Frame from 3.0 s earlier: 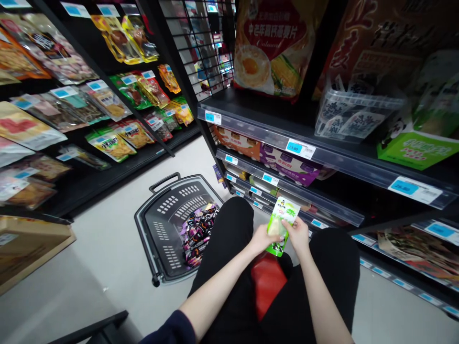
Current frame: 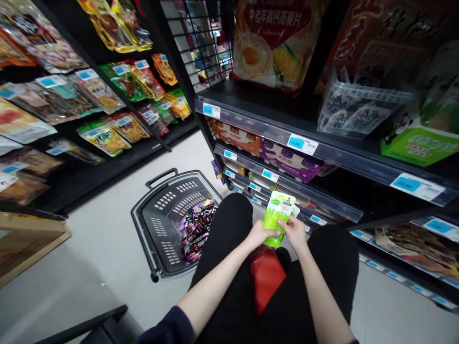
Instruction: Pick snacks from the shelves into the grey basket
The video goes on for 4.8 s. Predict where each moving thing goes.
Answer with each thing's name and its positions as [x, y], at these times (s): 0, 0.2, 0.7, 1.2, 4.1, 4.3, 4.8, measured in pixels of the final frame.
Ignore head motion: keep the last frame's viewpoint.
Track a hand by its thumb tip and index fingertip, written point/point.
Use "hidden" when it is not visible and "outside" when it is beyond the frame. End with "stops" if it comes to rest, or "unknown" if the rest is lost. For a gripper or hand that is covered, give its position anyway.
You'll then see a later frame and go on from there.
pair of green and white snack pouches: [279, 218] [279, 220] [285, 224] [261, 209] [212, 216] stops
green and white snack pouch: hidden hidden hidden hidden [292, 224] [281, 225] [288, 224]
left hand: [280, 235]/[278, 231] [283, 236]/[281, 233] [286, 239]/[283, 236] [258, 217]/[254, 206] [292, 215]/[291, 216] [280, 214]/[280, 222] [288, 220]/[289, 224]
right hand: [277, 221]/[279, 220] [278, 222]/[279, 219] [281, 219]/[283, 218] [300, 216]/[301, 215] [299, 212]/[296, 214] [287, 219]/[286, 216] [295, 218]/[293, 216]

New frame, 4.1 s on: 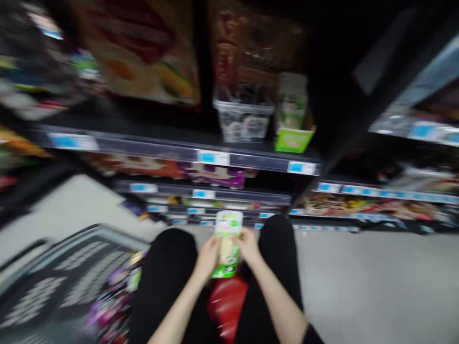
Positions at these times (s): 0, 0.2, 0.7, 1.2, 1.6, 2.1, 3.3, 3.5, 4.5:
green and white snack pouch: [227, 244] [219, 250] [227, 244] [226, 242] [220, 253] [218, 249] [222, 241] [221, 242] [221, 251]
left hand: [228, 233]/[229, 234] [214, 238]/[220, 245] [223, 241]/[229, 242] [218, 240]/[219, 254] [218, 240]/[220, 251] [219, 241]/[218, 255] [228, 253]/[228, 250] [229, 251]/[229, 247] [171, 246]/[179, 246]
right hand: [227, 230]/[227, 232] [222, 240]/[223, 237] [232, 234]/[231, 233] [228, 235]/[226, 235] [223, 244]/[221, 243] [215, 254]/[218, 242] [224, 243]/[226, 244] [226, 241]/[228, 245] [216, 257]/[216, 254]

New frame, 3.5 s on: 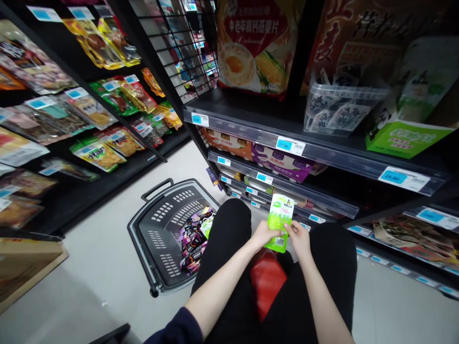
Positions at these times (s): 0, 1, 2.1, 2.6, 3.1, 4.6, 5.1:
green and white snack pouch: [279, 223] [285, 228] [273, 237] [252, 229] [281, 238] hidden hidden
left hand: [285, 233]/[284, 230] [244, 209]/[248, 211] [294, 236]/[292, 234] [286, 243]/[284, 238] [305, 237]/[303, 235] unknown
right hand: [284, 224]/[284, 228] [274, 233]/[272, 230] [356, 289]/[363, 291] unknown

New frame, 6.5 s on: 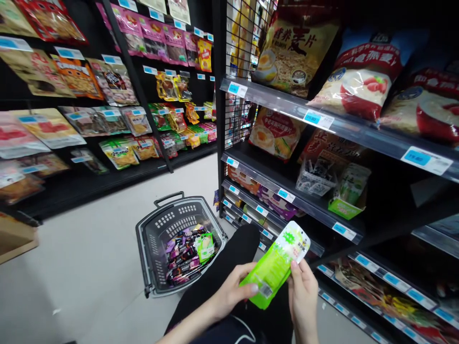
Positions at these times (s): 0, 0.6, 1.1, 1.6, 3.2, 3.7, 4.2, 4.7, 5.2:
green and white snack pouch: [277, 265] [263, 268] [250, 267] [250, 278] [207, 243] stops
green and white snack pouch: hidden hidden hidden hidden [342, 176] [347, 179] [342, 177] [314, 228] [309, 222]
left hand: [261, 285]/[271, 276] [261, 276]/[263, 269] [255, 284]/[251, 261] [249, 288]/[248, 278] unknown
right hand: [292, 260]/[287, 247] [271, 265]/[264, 268] [254, 261]/[250, 272] [253, 266]/[250, 279] [346, 208]/[344, 206] [352, 179]/[360, 172] [358, 177]/[353, 178] [325, 216]/[326, 209] [300, 235]/[312, 228]

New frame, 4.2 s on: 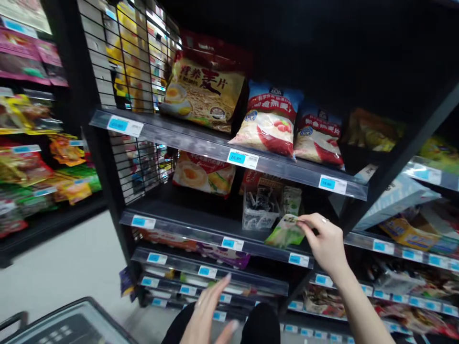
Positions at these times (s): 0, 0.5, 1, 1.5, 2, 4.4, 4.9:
green and white snack pouch: [286, 231] [274, 331] [266, 312] [247, 338] outside hidden hidden
right hand: [301, 224]/[296, 225] [283, 298]/[281, 277] outside/[273, 313] [255, 328]/[248, 324] [245, 341]/[241, 331] [291, 213]/[295, 213] [307, 213]/[304, 211]

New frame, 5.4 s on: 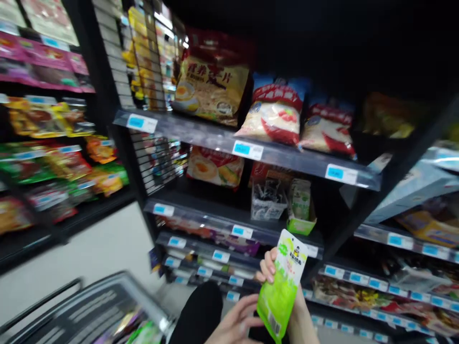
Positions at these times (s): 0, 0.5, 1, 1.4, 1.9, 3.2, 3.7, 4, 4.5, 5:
green and white snack pouch: [283, 285] [235, 339] [229, 343] outside outside hidden outside stops
green and white snack pouch: hidden hidden hidden hidden hidden [288, 197] [296, 197] [308, 195] [256, 322] [225, 329]
left hand: [253, 335]/[261, 304] outside outside outside outside unknown
right hand: [281, 255]/[276, 258] [259, 312]/[239, 317] [233, 336]/outside [232, 338]/[231, 334] outside/[233, 341] [289, 261]/[286, 257] [305, 195]/[305, 196] [324, 188]/[324, 187] [260, 262]/[258, 265] [232, 325]/[233, 330]

